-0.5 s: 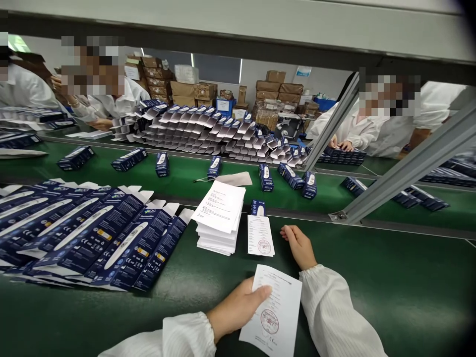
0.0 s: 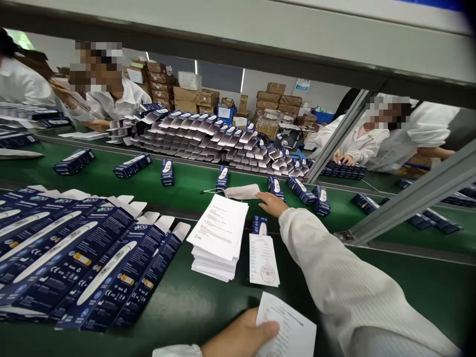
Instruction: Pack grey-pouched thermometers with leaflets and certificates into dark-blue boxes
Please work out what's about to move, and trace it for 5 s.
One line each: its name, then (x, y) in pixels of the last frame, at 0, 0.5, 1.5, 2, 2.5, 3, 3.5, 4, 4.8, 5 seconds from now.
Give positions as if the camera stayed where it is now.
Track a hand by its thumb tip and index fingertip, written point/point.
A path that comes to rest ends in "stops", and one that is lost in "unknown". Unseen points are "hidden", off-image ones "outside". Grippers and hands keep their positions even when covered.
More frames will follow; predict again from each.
white leaflet with stamped certificate: (286, 329) (283, 319) outside outside outside (222, 338) (192, 326) outside (232, 312) (243, 306)
grey drawstring pouch: (242, 191) (262, 202) (393, 340) outside hidden hidden hidden hidden hidden hidden
dark-blue thermometer box: hidden hidden hidden hidden hidden hidden hidden hidden (139, 271) (209, 331)
left hand: (279, 324)/(291, 320) (276, 324)/(293, 319) outside outside outside (213, 312)/(223, 293) (222, 332)/(217, 282) (199, 350)/(201, 288) (144, 308)/(119, 266) (204, 349)/(195, 320)
right hand: (262, 204)/(257, 196) (272, 214)/(271, 206) (377, 329)/(361, 300) outside/(364, 317) outside (265, 336)/(267, 280) (223, 350)/(229, 292) outside/(197, 314) (232, 320)/(239, 281) (243, 323)/(249, 282)

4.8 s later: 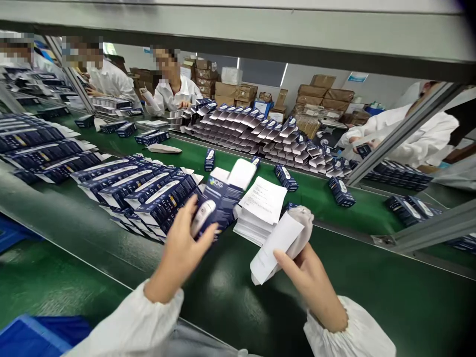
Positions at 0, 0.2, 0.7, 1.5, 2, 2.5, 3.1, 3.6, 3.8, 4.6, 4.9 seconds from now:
white leaflet with stamped certificate: (275, 248) (285, 245) (339, 239) (297, 232) hidden hidden hidden hidden hidden hidden hidden
grey drawstring pouch: (299, 230) (306, 230) (362, 222) (325, 221) (290, 245) hidden hidden hidden hidden hidden hidden
dark-blue thermometer box: (216, 206) (260, 251) (285, 243) (281, 248) (281, 249) (289, 247) (290, 250) (292, 250) (293, 259) (352, 186) (352, 186)
left hand: (219, 228)/(205, 200) (257, 259)/(250, 243) (285, 256)/(280, 223) (295, 251)/(293, 228) (293, 260)/(288, 230) (291, 250)/(288, 225) (281, 263)/(297, 249) (280, 265)/(291, 261) (292, 278)/(286, 236) (286, 280)/(298, 276) (285, 225)/(287, 206)
right hand: (277, 249)/(280, 232) (285, 252)/(289, 233) (339, 242)/(330, 224) (327, 233)/(334, 201) (323, 242)/(308, 226) (298, 246)/(291, 229) (301, 266)/(300, 240) (305, 270)/(299, 263) (301, 276)/(301, 258) (339, 211)/(334, 211) (326, 233)/(321, 231)

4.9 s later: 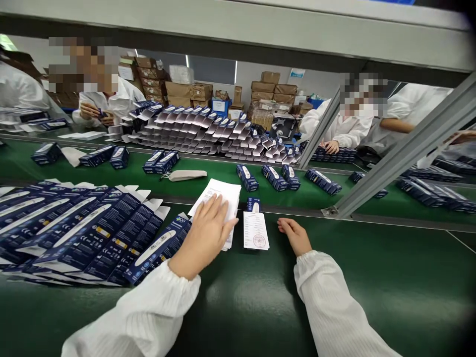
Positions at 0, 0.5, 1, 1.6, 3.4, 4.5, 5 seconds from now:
white instruction leaflet: (218, 201) (223, 200) (225, 267) (234, 301) (263, 265) (320, 303) (268, 299)
grey drawstring pouch: (187, 175) (187, 175) (187, 175) (187, 175) (263, 196) (356, 271) (288, 240)
small red-stamped certificate: (255, 230) (255, 230) (254, 225) (254, 230) (260, 263) (313, 298) (269, 286)
left hand: (234, 231)/(234, 211) (232, 203)/(231, 198) (221, 253)/(228, 254) (233, 274)/(240, 272) (261, 272)/(272, 267) (310, 291)/(320, 289) (264, 262)/(270, 258)
right hand: (282, 223)/(279, 221) (262, 250)/(258, 234) (256, 250)/(255, 245) (257, 243)/(256, 245) (279, 205)/(272, 197) (376, 288)/(344, 261) (287, 263)/(279, 240)

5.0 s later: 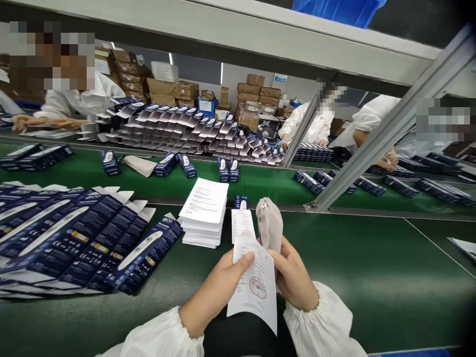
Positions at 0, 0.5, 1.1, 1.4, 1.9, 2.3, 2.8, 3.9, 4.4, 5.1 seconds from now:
white instruction leaflet: (254, 284) (210, 264) (199, 276) (209, 269) (235, 249) (239, 252) (245, 251) (211, 246) hidden hidden
grey drawstring pouch: (270, 228) (213, 245) (200, 251) (210, 244) (240, 228) (246, 228) (249, 225) (214, 242) (216, 251) hidden
dark-blue thermometer box: (147, 254) (147, 254) (147, 254) (159, 235) (213, 265) (217, 272) (221, 272) (209, 257) (221, 253) (216, 254)
left hand: (250, 252)/(256, 248) (221, 248)/(214, 225) (207, 263)/(199, 228) (162, 243)/(154, 223) (210, 272)/(207, 260) (223, 264)/(214, 228) (220, 260)/(207, 223) (224, 259)/(220, 228) (208, 258)/(209, 231) (208, 276)/(218, 253)
right hand: (270, 250)/(263, 231) (222, 268)/(231, 234) (205, 280)/(204, 252) (210, 272)/(213, 251) (234, 253)/(240, 237) (241, 253)/(243, 233) (247, 249)/(249, 226) (228, 239)/(224, 240) (233, 244)/(228, 228) (227, 268)/(219, 243)

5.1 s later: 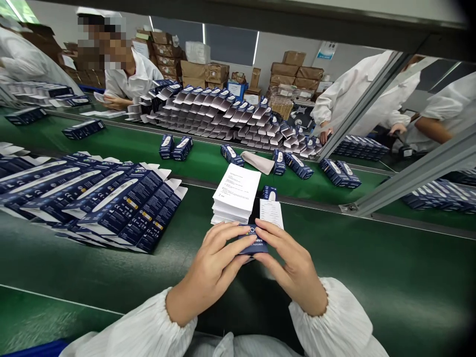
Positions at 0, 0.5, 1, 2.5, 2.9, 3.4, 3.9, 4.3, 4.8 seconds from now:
dark-blue thermometer box: (253, 241) (252, 241) (269, 247) (349, 166) stops
grey drawstring pouch: (258, 162) (258, 162) (258, 162) (327, 218) (337, 234) (356, 253) stops
white instruction leaflet: hidden hidden hidden hidden (241, 183) (245, 184) (266, 202) (270, 281) (269, 274)
small red-stamped certificate: (271, 214) (271, 214) (271, 214) (271, 214) (271, 214) (271, 215) (271, 221) (272, 215) (270, 255)
left hand: (242, 259)/(255, 240) (243, 259)/(252, 256) (248, 258)/(234, 221) (265, 261)/(274, 260) (265, 212)/(260, 190) (254, 190)/(251, 192) (256, 202)/(255, 212) (262, 251)/(270, 249) (256, 240)/(271, 242)
right hand: (263, 257)/(258, 231) (266, 261)/(256, 253) (291, 247)/(285, 218) (331, 214)/(323, 219) (329, 242)/(329, 233) (272, 235)/(271, 229) (275, 222)/(273, 225) (276, 224)/(274, 229) (268, 266)/(270, 274)

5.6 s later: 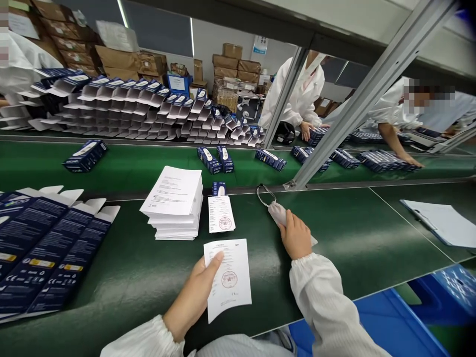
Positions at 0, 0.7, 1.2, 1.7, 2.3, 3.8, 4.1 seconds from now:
grey drawstring pouch: (284, 219) (313, 245) (234, 241) (165, 258) (140, 275) (235, 211) (253, 169)
white instruction leaflet: (228, 280) (274, 293) (204, 283) (162, 277) (140, 308) (225, 245) (230, 199)
small red-stamped certificate: (228, 268) (267, 286) (210, 268) hidden hidden hidden hidden
left hand: (222, 254)/(229, 250) (272, 272)/(276, 279) (200, 252)/(211, 243) (186, 257)/(179, 231) (156, 288)/(156, 245) (199, 267)/(190, 228) (209, 265)/(197, 233)
right hand: (282, 222)/(286, 211) (338, 254)/(315, 239) (228, 244)/(228, 220) (185, 271)/(187, 235) (156, 302)/(156, 275) (228, 244)/(229, 222) (233, 201)/(236, 187)

